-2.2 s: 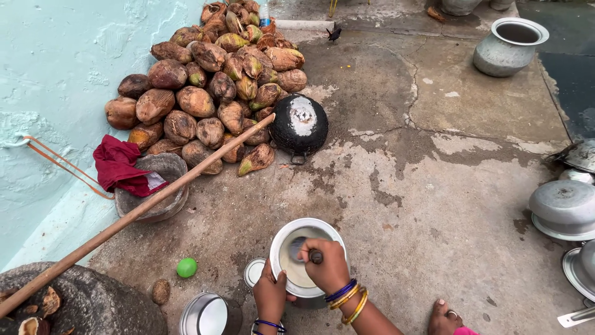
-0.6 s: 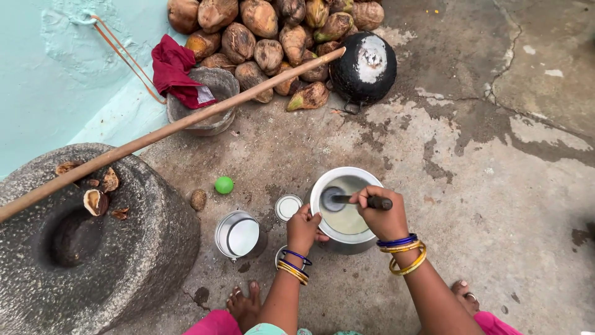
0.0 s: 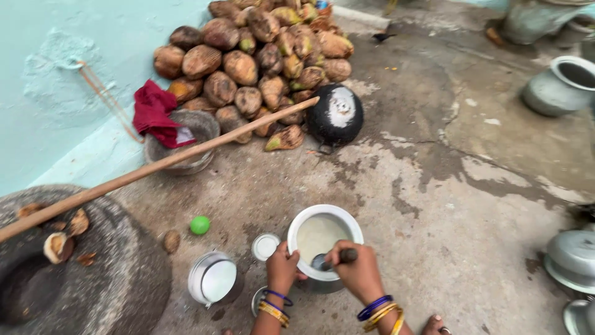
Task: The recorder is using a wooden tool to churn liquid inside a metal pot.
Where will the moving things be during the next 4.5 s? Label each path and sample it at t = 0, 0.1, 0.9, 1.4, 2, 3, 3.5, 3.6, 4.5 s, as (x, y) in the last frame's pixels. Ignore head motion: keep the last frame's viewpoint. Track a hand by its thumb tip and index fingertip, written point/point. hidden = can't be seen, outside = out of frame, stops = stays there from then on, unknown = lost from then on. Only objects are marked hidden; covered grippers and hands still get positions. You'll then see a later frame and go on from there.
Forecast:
wooden-handled churner with round metal head: (334, 260) (330, 254) (341, 241) (332, 246) (324, 247) (327, 249) (326, 249) (324, 243) (337, 236)
right hand: (341, 262)/(338, 262) (334, 260)/(335, 262) (335, 247)/(335, 248) (330, 247)/(327, 247) (323, 253)/(321, 255) (329, 247)/(325, 247) (326, 253)/(322, 253) (326, 249)/(325, 250) (339, 238)/(341, 240)

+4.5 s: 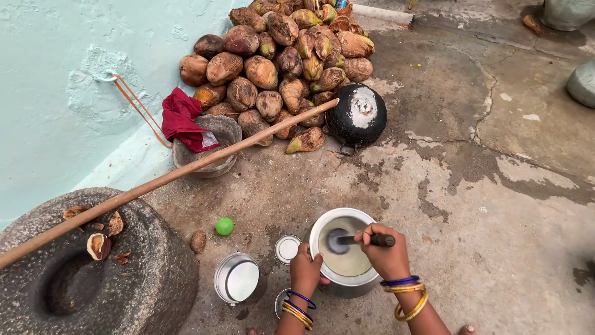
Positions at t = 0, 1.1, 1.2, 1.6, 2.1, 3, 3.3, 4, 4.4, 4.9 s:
wooden-handled churner with round metal head: (359, 240) (353, 236) (363, 241) (356, 253) (344, 247) (351, 255) (356, 248) (360, 246) (369, 244) (353, 253)
right hand: (361, 243)/(363, 245) (354, 241)/(357, 242) (361, 240)/(358, 243) (353, 249)/(350, 252) (346, 248)/(348, 249) (351, 250)/(349, 256) (358, 249)/(355, 252) (359, 248)/(358, 250) (368, 243)/(367, 243) (353, 253)/(354, 253)

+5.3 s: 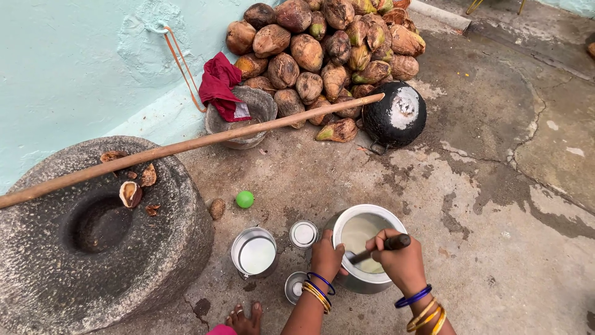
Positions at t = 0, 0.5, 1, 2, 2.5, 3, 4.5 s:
wooden-handled churner with round metal head: (375, 249) (377, 238) (386, 246) (381, 240) (385, 257) (380, 254) (391, 243)
left hand: (343, 245)/(336, 235) (343, 245)/(336, 237) (344, 246)/(336, 236) (343, 247)/(335, 238) (343, 248)/(335, 239) (344, 246)/(337, 239) (348, 276)/(340, 249)
right hand: (375, 253)/(381, 252) (379, 243)/(384, 244) (383, 249)/(385, 251) (381, 246)/(386, 247) (384, 256)/(385, 257) (380, 254)/(386, 252) (390, 246)/(393, 246)

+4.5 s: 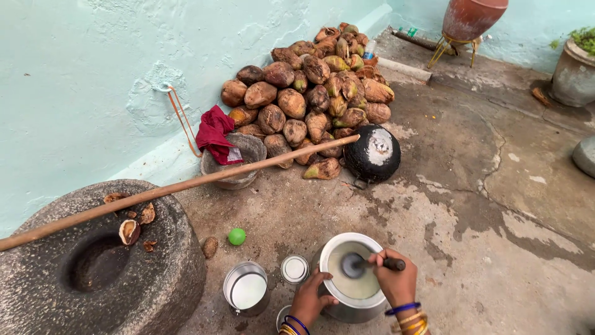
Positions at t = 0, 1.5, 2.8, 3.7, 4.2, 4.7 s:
wooden-handled churner with round metal head: (374, 264) (377, 269) (375, 263) (371, 278) (371, 262) (368, 265)

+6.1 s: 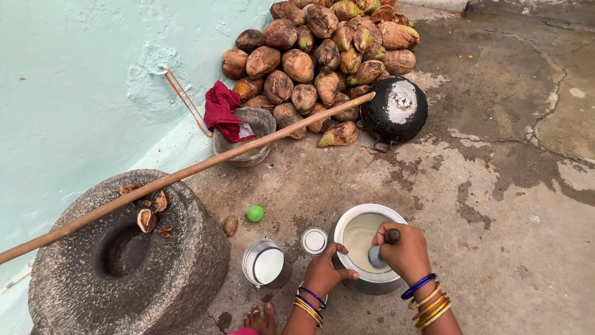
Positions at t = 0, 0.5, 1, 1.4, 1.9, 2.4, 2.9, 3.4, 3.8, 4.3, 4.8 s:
wooden-handled churner with round metal head: (385, 246) (376, 249) (381, 236) (383, 249) (377, 249) (366, 245) (365, 244) (358, 240) (353, 235) (360, 232) (355, 226)
left hand: (358, 279)/(342, 254) (360, 282)/(342, 255) (353, 282)/(332, 250) (350, 280)/(327, 250) (354, 284)/(333, 250) (340, 268)/(321, 248) (336, 265)/(322, 251) (331, 262)/(316, 251) (334, 261)/(317, 248) (331, 260)/(321, 251) (323, 261)/(314, 253)
right hand: (387, 240)/(382, 241) (381, 248)/(378, 247) (383, 246)/(387, 242) (385, 242)/(386, 241) (379, 247)/(382, 246) (369, 247)/(374, 245) (369, 248)/(376, 245) (360, 243)/(366, 241) (356, 239)/(362, 238) (362, 235)/(365, 232) (350, 225)/(352, 224)

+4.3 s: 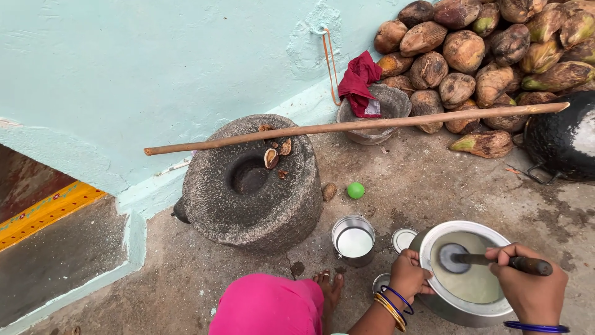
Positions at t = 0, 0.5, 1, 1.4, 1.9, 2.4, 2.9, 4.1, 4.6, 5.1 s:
wooden-handled churner with round metal head: (490, 261) (487, 251) (477, 256) (481, 257) (468, 253) (464, 246) (474, 248) (478, 251) (485, 257) (482, 259)
left hand: (432, 272)/(424, 257) (423, 267)/(416, 255) (417, 260)/(411, 253) (417, 259)/(414, 256) (416, 260)/(414, 255) (418, 262)/(415, 257) (417, 264)/(413, 258) (415, 268)/(411, 262) (406, 266)/(401, 258) (399, 263)/(395, 256)
right hand: (490, 264)/(497, 264) (481, 247)/(484, 247) (475, 248)/(478, 246) (479, 249)/(481, 246) (470, 252)/(477, 247) (466, 251)/(475, 249) (474, 251)/(478, 249) (475, 255)/(481, 255) (481, 258)/(485, 259) (480, 255)/(483, 253)

